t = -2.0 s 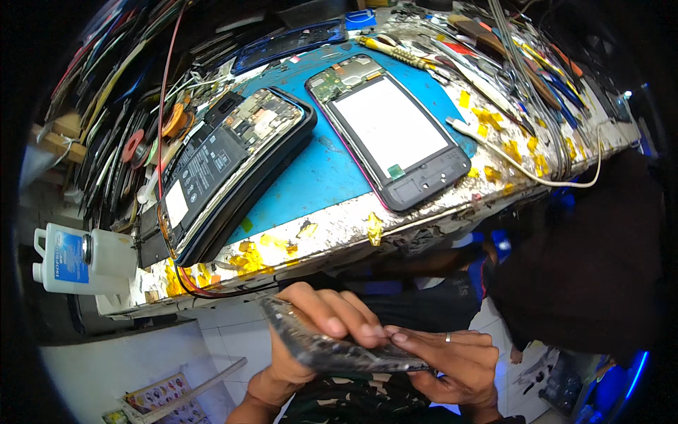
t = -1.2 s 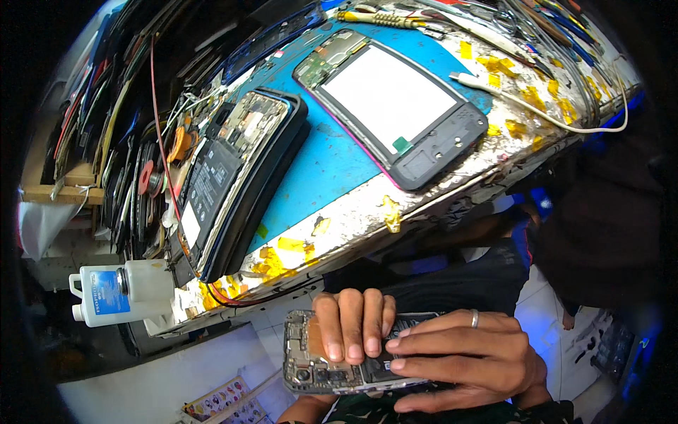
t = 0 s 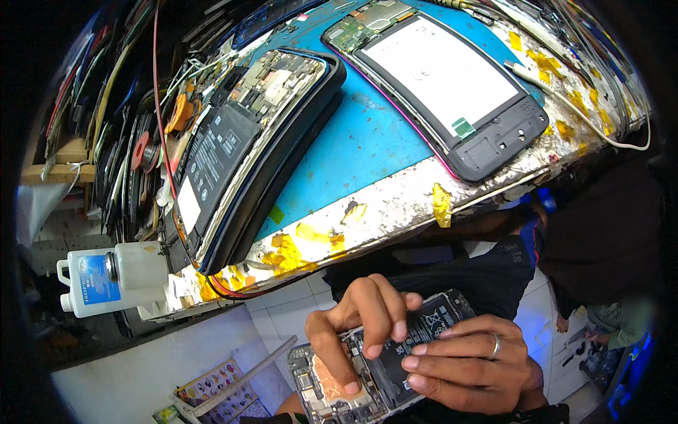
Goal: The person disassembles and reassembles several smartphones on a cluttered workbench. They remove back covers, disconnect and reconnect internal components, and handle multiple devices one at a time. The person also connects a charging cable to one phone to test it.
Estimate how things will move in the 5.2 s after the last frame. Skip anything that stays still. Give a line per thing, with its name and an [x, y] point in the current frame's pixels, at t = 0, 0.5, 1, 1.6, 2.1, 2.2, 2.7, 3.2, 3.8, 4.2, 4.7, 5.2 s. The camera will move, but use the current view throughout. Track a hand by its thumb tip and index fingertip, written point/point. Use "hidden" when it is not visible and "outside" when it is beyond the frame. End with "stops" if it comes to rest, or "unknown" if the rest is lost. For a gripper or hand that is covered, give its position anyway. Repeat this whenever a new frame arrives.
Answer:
black Redmi smartphone without back cover: [383, 360] [383, 363] [384, 361] [383, 360] [386, 367] [389, 356] [398, 328] [407, 320] [414, 311] [427, 309] [437, 302] [435, 301]
left hand: [362, 403]/[346, 392] [370, 418]/[349, 404] [354, 420]/[352, 400] [364, 389]/[356, 376] [355, 351]/[368, 354] [367, 353]/[372, 342] [398, 341]/[384, 318] [409, 327]/[401, 309] [437, 318]/[406, 301] [452, 314]/[440, 302] [460, 311]/[450, 292] [458, 308]/[449, 290]
right hand: [419, 388]/[411, 380] [423, 394]/[414, 390] [419, 391]/[408, 393] [423, 376]/[415, 368] [415, 377]/[417, 352] [415, 378]/[418, 347] [437, 354]/[431, 343] [441, 345]/[435, 337] [453, 337]/[450, 328] [470, 330]/[461, 318] [478, 325]/[472, 315] [476, 324]/[470, 316]

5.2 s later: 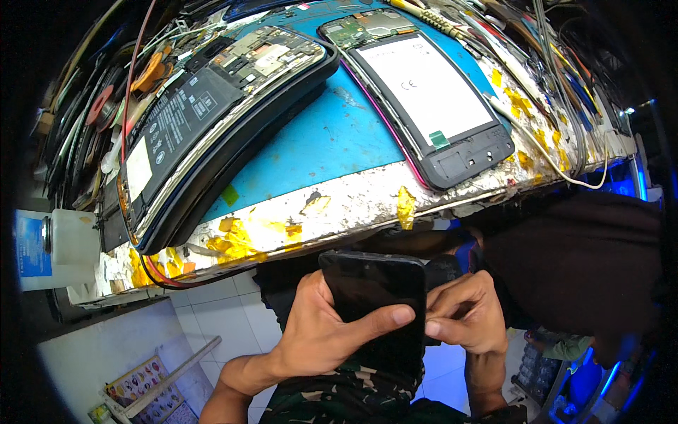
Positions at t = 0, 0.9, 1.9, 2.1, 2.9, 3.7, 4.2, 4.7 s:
black Redmi smartphone without back cover: [379, 306] [376, 306] [378, 305] [377, 305] [376, 305] [409, 263] [420, 143] [418, 140]
left hand: [404, 314]/[393, 296] [404, 314]/[393, 298] [407, 314]/[391, 298] [407, 316]/[391, 297] [402, 305]/[390, 289] [360, 243]/[396, 198] [309, 44]/[400, 48] [293, 42]/[391, 52]
right hand: [421, 330]/[414, 323] [419, 329]/[412, 322] [419, 328]/[412, 320] [420, 328]/[413, 320] [425, 336]/[413, 313] [419, 326]/[427, 300] [487, 240]/[442, 198] [417, 259]/[427, 211]

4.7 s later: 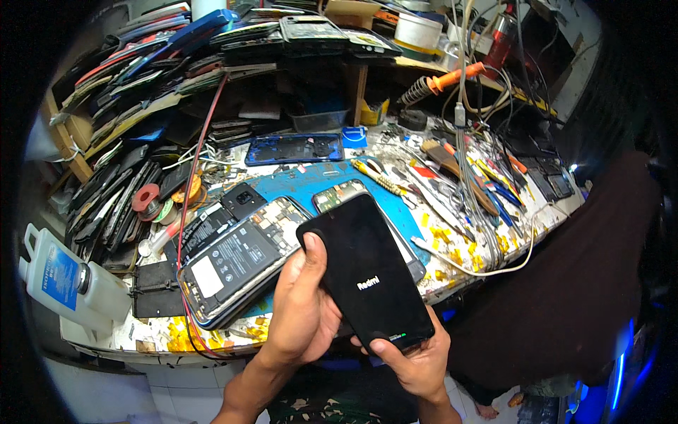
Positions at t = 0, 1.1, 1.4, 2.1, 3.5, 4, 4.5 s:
black Redmi smartphone without back cover: [368, 276] [368, 294] [348, 304] [331, 320] [375, 380] [377, 379] [377, 387]
left hand: [307, 229]/[354, 227] [273, 242]/[355, 241] [250, 238]/[329, 260] [360, 334]/[335, 259] [364, 408]/[364, 381] [362, 409]/[364, 381] [364, 414]/[363, 388]
right hand: [373, 340]/[379, 313] [385, 340]/[389, 326] [361, 350]/[377, 324] [373, 362]/[378, 349] [418, 368]/[414, 311] [426, 366]/[411, 316] [406, 372]/[406, 325]

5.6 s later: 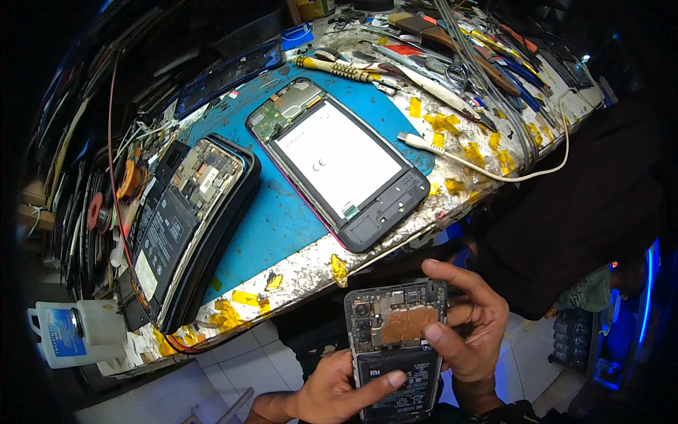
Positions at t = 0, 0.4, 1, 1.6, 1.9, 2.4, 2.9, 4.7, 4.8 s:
black Redmi smartphone without back cover: [396, 350] [399, 350] [336, 320] [311, 285] [347, 278] [374, 211] [312, 191] stops
left hand: [380, 380]/[386, 356] [378, 384]/[386, 358] [339, 366]/[349, 288] [326, 350]/[317, 227] [271, 341]/[306, 175] [279, 235]/[293, 183] [214, 175]/[263, 144] [275, 173]/[295, 133] [276, 172]/[298, 133]
right hand: [426, 332]/[428, 261] [430, 326]/[435, 255] [481, 355]/[439, 260] [373, 363]/[361, 351] [422, 338]/[453, 303] [446, 274]/[457, 226] [372, 281]/[382, 217] [474, 226]/[466, 232] [466, 230]/[460, 235]

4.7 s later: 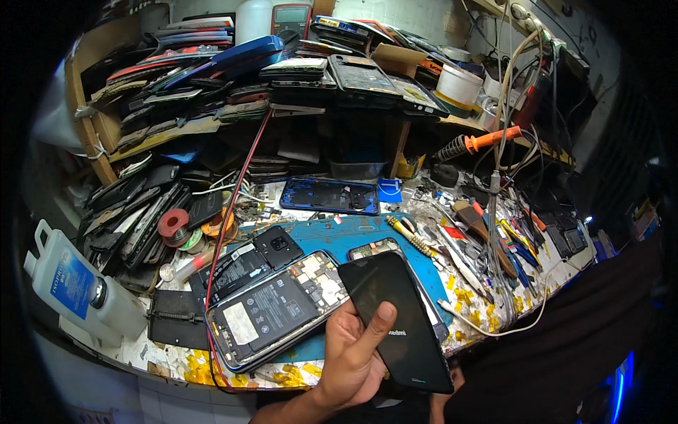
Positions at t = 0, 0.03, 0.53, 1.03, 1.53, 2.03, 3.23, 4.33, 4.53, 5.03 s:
black Redmi smartphone without back cover: [395, 321] [396, 321] [398, 325] [399, 320] hidden hidden hidden [399, 343] [400, 332] [402, 332]
left hand: [387, 307]/[393, 283] [388, 307]/[395, 285] [381, 305]/[395, 282] [398, 326]/[399, 306] [388, 327]/[386, 314] [383, 321]/[382, 310] [373, 310]/[373, 303] [378, 322]/[394, 308] [381, 306]/[398, 292] [384, 301]/[401, 286]
right hand: [456, 362]/[447, 366] [448, 364]/[442, 368] [364, 355]/[361, 361] [348, 328]/[346, 334] [356, 322]/[355, 327] [355, 323]/[355, 327] [356, 329]/[357, 330] [332, 380]/[333, 379] [339, 385]/[339, 384] [369, 392]/[369, 390]

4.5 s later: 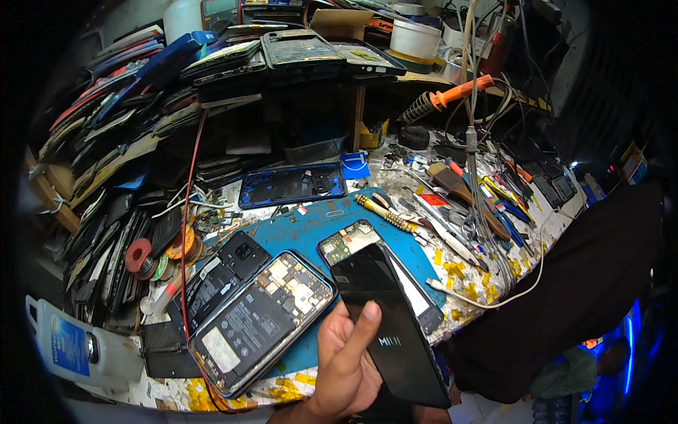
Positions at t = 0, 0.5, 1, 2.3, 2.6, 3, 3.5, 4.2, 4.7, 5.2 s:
black Redmi smartphone without back cover: [389, 326] [391, 325] [391, 325] [364, 382] [358, 359] [372, 360] [389, 384] [444, 394] [454, 401] [466, 369]
white charging cable: [502, 304] [502, 304] [502, 304] [549, 302] [559, 329] [558, 328] [553, 323] [559, 314] [564, 304] [564, 300]
left hand: [362, 303]/[380, 281] [364, 297]/[382, 274] [367, 297]/[384, 275] [322, 340]/[321, 341] [326, 329]/[314, 315] [340, 339]/[330, 326] [347, 363]/[352, 366] [418, 384]/[425, 381] [435, 393]/[431, 379] [448, 392]/[448, 359]
right hand: [347, 371]/[348, 370] [378, 373]/[378, 370] [405, 350]/[405, 349] [461, 356]/[476, 341] [450, 408]/[469, 393] [449, 399]/[470, 381] [444, 394]/[466, 375] [481, 383]/[485, 373] [494, 381]/[500, 375] [484, 365]/[497, 353]

